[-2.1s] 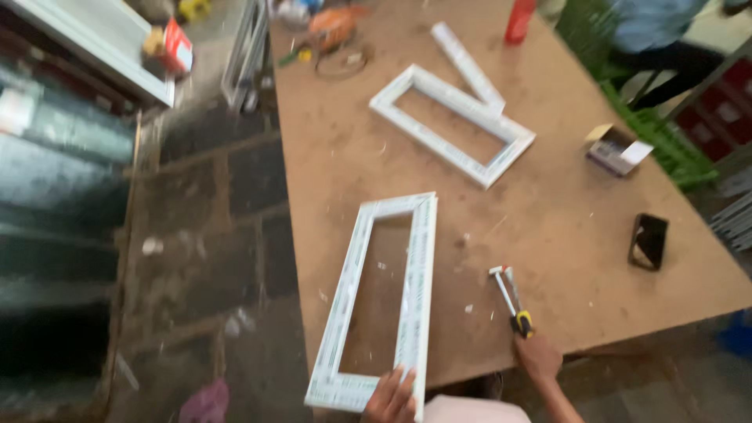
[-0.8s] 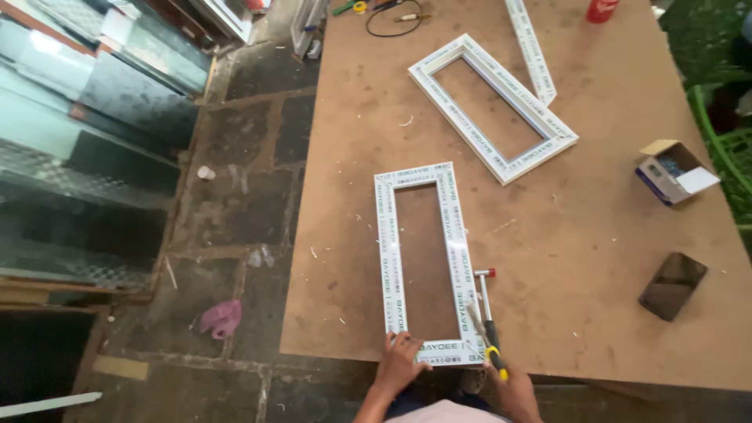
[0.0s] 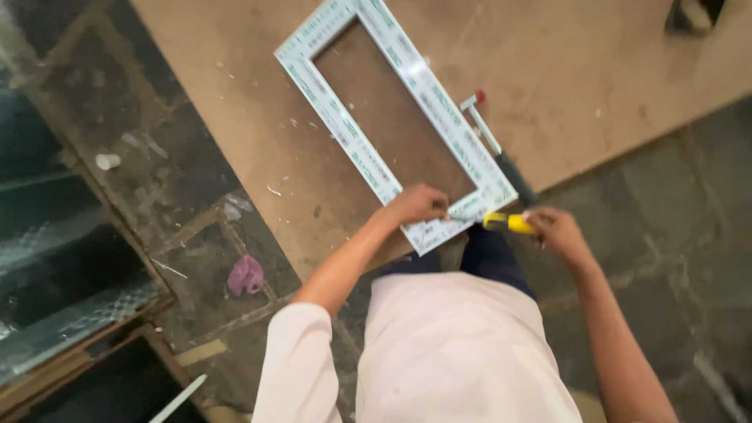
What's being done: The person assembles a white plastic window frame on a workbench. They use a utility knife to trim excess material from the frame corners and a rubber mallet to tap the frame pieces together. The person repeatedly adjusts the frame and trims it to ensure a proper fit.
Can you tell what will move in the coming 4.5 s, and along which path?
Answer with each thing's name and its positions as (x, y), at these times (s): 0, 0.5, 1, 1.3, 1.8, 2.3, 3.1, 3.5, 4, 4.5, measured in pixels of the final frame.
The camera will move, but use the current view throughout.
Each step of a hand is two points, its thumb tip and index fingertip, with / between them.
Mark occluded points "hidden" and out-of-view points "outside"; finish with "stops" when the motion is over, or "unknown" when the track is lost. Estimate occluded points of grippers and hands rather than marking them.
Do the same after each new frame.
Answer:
white plastic window frame: (396, 115) (404, 134) (403, 138) (410, 139) (405, 133) (417, 140) (422, 135) (410, 141) (416, 131) (422, 128)
yellow-handled chisel: (493, 220) (497, 233) (499, 236) (500, 237) (496, 237) (504, 247) (494, 238) (486, 243) (498, 236) (497, 236)
red-tipped mallet with black grip: (498, 153) (498, 153) (498, 153) (498, 153) (496, 155) (584, 208) (535, 295) (546, 312) (569, 320) (528, 304)
left hand: (448, 213)/(442, 208) (451, 240)/(449, 224) (493, 257)/(523, 223) (490, 251)/(519, 225) (482, 248)/(509, 224) (482, 258)/(504, 234) (476, 251)/(487, 231) (475, 250)/(490, 227) (484, 246)/(496, 227) (483, 245)/(499, 231)
right hand: (525, 212)/(524, 213) (533, 235)/(542, 227) (528, 234)/(538, 223) (523, 234)/(532, 226) (508, 183)/(535, 173) (579, 237)/(568, 229) (550, 314)/(544, 304) (556, 320)/(560, 304) (564, 330)/(576, 312) (534, 318)/(543, 298)

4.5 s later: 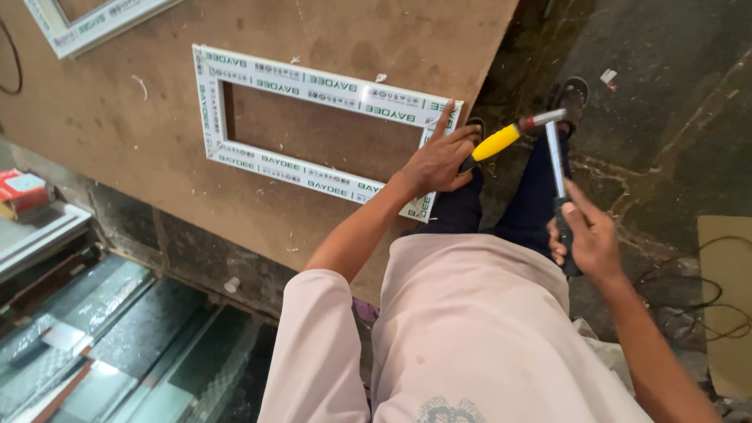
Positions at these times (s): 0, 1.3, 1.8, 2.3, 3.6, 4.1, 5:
red-tipped mallet with black grip: (560, 194) (565, 207) (594, 200) (577, 196) (552, 193) (544, 203) (552, 176)
right hand: (572, 205)/(572, 176) (586, 213)/(586, 188) (603, 210)/(605, 180) (582, 209)/(582, 180) (566, 206)/(565, 178) (556, 202)/(558, 180) (557, 193)/(559, 168)

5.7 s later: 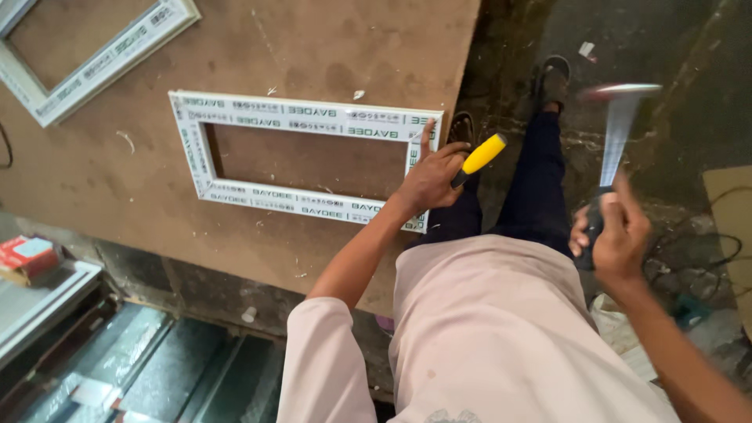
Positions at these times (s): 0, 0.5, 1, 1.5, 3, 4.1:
red-tipped mallet with black grip: (607, 179) (557, 195) (666, 166) (587, 203) (575, 190) (581, 203)
right hand: (579, 199)/(577, 178) (581, 200)/(576, 178) (589, 213)/(578, 209) (592, 215)/(590, 186) (579, 204)/(579, 176) (560, 219)/(559, 191)

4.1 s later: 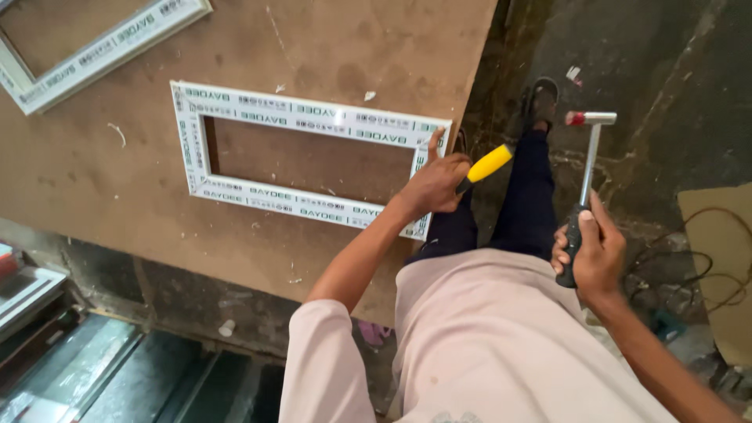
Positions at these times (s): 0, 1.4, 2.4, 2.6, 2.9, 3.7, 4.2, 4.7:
white plastic window frame: (309, 159) (302, 148) (299, 150) (295, 151) (293, 143) stops
yellow-handled chisel: (471, 177) (467, 169) (460, 181) (456, 179) (459, 171) (466, 167) (464, 171) (462, 171)
red-tipped mallet with black grip: (584, 201) (577, 182) (583, 204) (537, 219) (582, 200) (582, 176) (586, 189) (559, 209)
right hand: (564, 217)/(562, 189) (579, 200)/(576, 174) (583, 213)/(570, 215) (555, 223)/(549, 215) (584, 216)/(587, 190) (581, 213)/(578, 188) (585, 203)/(584, 176) (579, 209)/(575, 187)

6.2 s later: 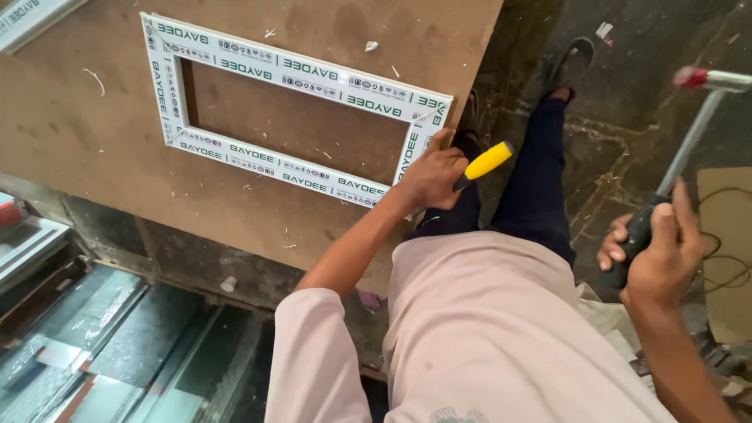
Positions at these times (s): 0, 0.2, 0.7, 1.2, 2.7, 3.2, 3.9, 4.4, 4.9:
white plastic window frame: (294, 118) (298, 113) (293, 121) (299, 115) (308, 117) (308, 117) (357, 172) (370, 198) (335, 186)
yellow-handled chisel: (470, 174) (473, 166) (474, 168) (480, 166) (405, 144) (380, 196) (393, 302) (352, 302) (297, 221)
red-tipped mallet with black grip: (666, 188) (628, 195) (586, 198) (661, 189) (559, 123) (368, 5) (346, 43) stops
left hand: (463, 182)/(464, 168) (462, 184)/(464, 169) (460, 182)/(459, 171) (459, 183)/(460, 172) (410, 169)/(409, 149) (396, 192)/(383, 201) (396, 287)/(400, 305) (349, 293)/(354, 307) (301, 229)/(299, 228)
right hand: (659, 209)/(672, 175) (627, 214)/(630, 178) (594, 213)/(595, 181) (615, 216)/(597, 219) (554, 145)/(562, 107) (390, 24)/outside (481, 274)/(445, 258) (340, 122)/(312, 116) (358, 174)/(318, 155)

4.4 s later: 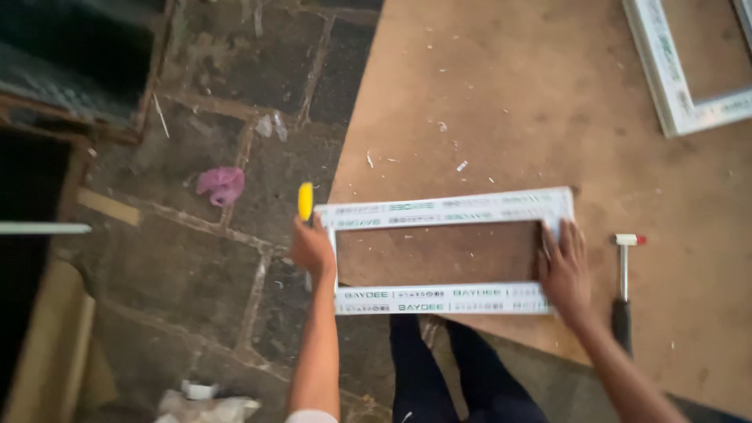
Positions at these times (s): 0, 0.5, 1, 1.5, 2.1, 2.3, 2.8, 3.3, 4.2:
white plastic window frame: (441, 253) (475, 238) (464, 227) (466, 222) (470, 231) stops
yellow-handled chisel: (307, 211) (450, 202) (432, 208) (428, 204) (414, 120) (425, 187) (423, 211) (423, 214) (420, 203)
left hand: (319, 209)/(300, 212) (437, 200)/(435, 194) (374, 130)/(366, 134) (389, 134)/(383, 144) stops
right hand: (539, 254)/(553, 226) (505, 295)/(544, 271) (434, 233)/(443, 207) (425, 229)/(437, 205) (408, 162)/(425, 141) (417, 210)/(434, 189) (414, 235)/(430, 214) (415, 235)/(432, 214) (412, 222)/(430, 202)

